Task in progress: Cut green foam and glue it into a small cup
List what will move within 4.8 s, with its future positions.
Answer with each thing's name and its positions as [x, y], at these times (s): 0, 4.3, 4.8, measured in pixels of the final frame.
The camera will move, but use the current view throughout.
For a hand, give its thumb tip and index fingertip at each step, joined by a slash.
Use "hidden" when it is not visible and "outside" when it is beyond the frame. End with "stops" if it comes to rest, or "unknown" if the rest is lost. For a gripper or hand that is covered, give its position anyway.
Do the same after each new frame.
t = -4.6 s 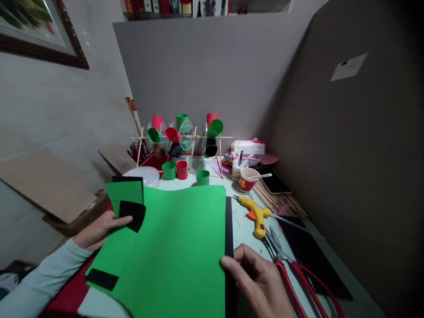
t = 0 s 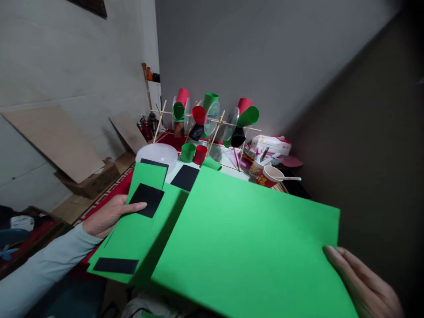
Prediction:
large green foam sheet: [248, 247] [209, 199] [208, 200]
large black foam sheet: [185, 178] [185, 178] [250, 230]
right hand: [319, 250]/[311, 246] [217, 167]/[220, 161] [216, 182]/[217, 176]

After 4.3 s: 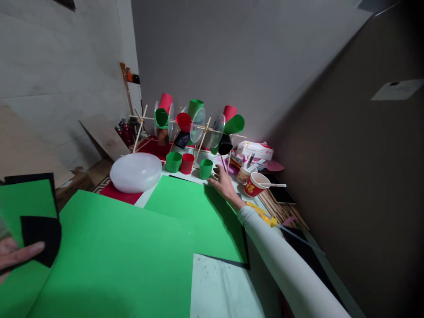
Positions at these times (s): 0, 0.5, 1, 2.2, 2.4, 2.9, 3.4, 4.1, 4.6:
large green foam sheet: [199, 212] [198, 213] [215, 178] [249, 237] [224, 239] [203, 252] [198, 266] stops
large green foam sheet: hidden hidden [121, 307] [178, 304] [178, 304] hidden hidden hidden hidden
large black foam sheet: [244, 247] [242, 244] [259, 224] [324, 273] [296, 267] [264, 263] [267, 255] stops
green foam strip: hidden hidden [28, 269] [113, 201] [96, 190] [148, 209] [177, 233] [193, 217] [228, 188]
black foam strip: hidden hidden outside [107, 267] [84, 263] [115, 266] [140, 276] [157, 237] [175, 195]
small black foam square: hidden hidden [60, 240] [121, 196] [104, 186] [159, 202] [191, 224] [193, 213] [197, 188]
right hand: [206, 176]/[208, 169] [205, 193]/[206, 186] [243, 163]/[236, 157] [260, 186]/[259, 186] [231, 194]/[226, 186] [210, 210]/[209, 204] [221, 206]/[217, 198] [230, 205]/[237, 221] [262, 195]/[254, 201]

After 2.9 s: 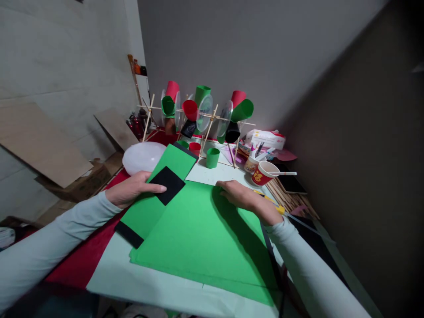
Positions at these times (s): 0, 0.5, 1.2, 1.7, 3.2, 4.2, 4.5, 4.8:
large green foam sheet: [209, 234] [214, 246] stops
large black foam sheet: [269, 247] [266, 236] stops
green foam strip: [158, 193] [186, 215] [202, 201] [238, 175] [241, 175] [210, 182] stops
black foam strip: [129, 235] [149, 245] [163, 216] [180, 181] [179, 175] stops
small black foam square: [167, 185] [197, 206] [199, 197] [204, 175] [215, 183] hidden hidden hidden
left hand: [170, 190]/[172, 184] [198, 211]/[206, 198] [199, 199]/[200, 196] [206, 174]/[204, 172] [209, 197]/[207, 198] [233, 228]/[227, 232] [237, 236]/[222, 232] [230, 225]/[217, 224]
right hand: [216, 197]/[216, 191] [226, 190]/[223, 184] [236, 190]/[242, 206] [269, 181]/[261, 187] [271, 189]/[265, 179] [238, 224]/[231, 235] [234, 232]/[226, 240] [224, 225]/[219, 231]

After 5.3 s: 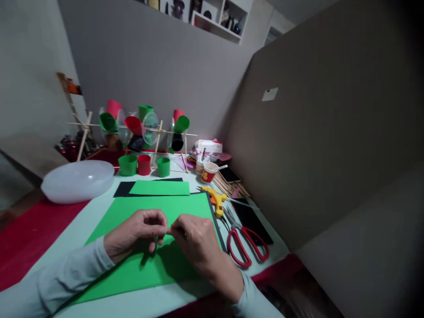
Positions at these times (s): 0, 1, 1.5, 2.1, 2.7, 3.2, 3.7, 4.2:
large green foam sheet: [159, 252] [159, 252] [159, 252] [159, 252] [159, 252] [151, 244] [152, 247] [152, 250]
green foam strip: [160, 188] [160, 188] [160, 188] [160, 188] [160, 188] [160, 188] [160, 188] [150, 187]
red-handled scissors: [240, 234] [240, 234] [238, 230] [243, 224] [249, 233] [249, 233] [249, 233] hidden
left hand: [174, 229]/[167, 230] [177, 252]/[164, 256] [168, 288]/[161, 289] outside outside outside [131, 201]/[137, 195] [133, 204]/[135, 188]
right hand: [170, 228]/[174, 235] [177, 246]/[183, 256] [239, 236]/[236, 225] [238, 234]/[241, 223] [198, 203]/[199, 198] [181, 211]/[186, 201] [180, 212]/[181, 202] [167, 191]/[166, 184]

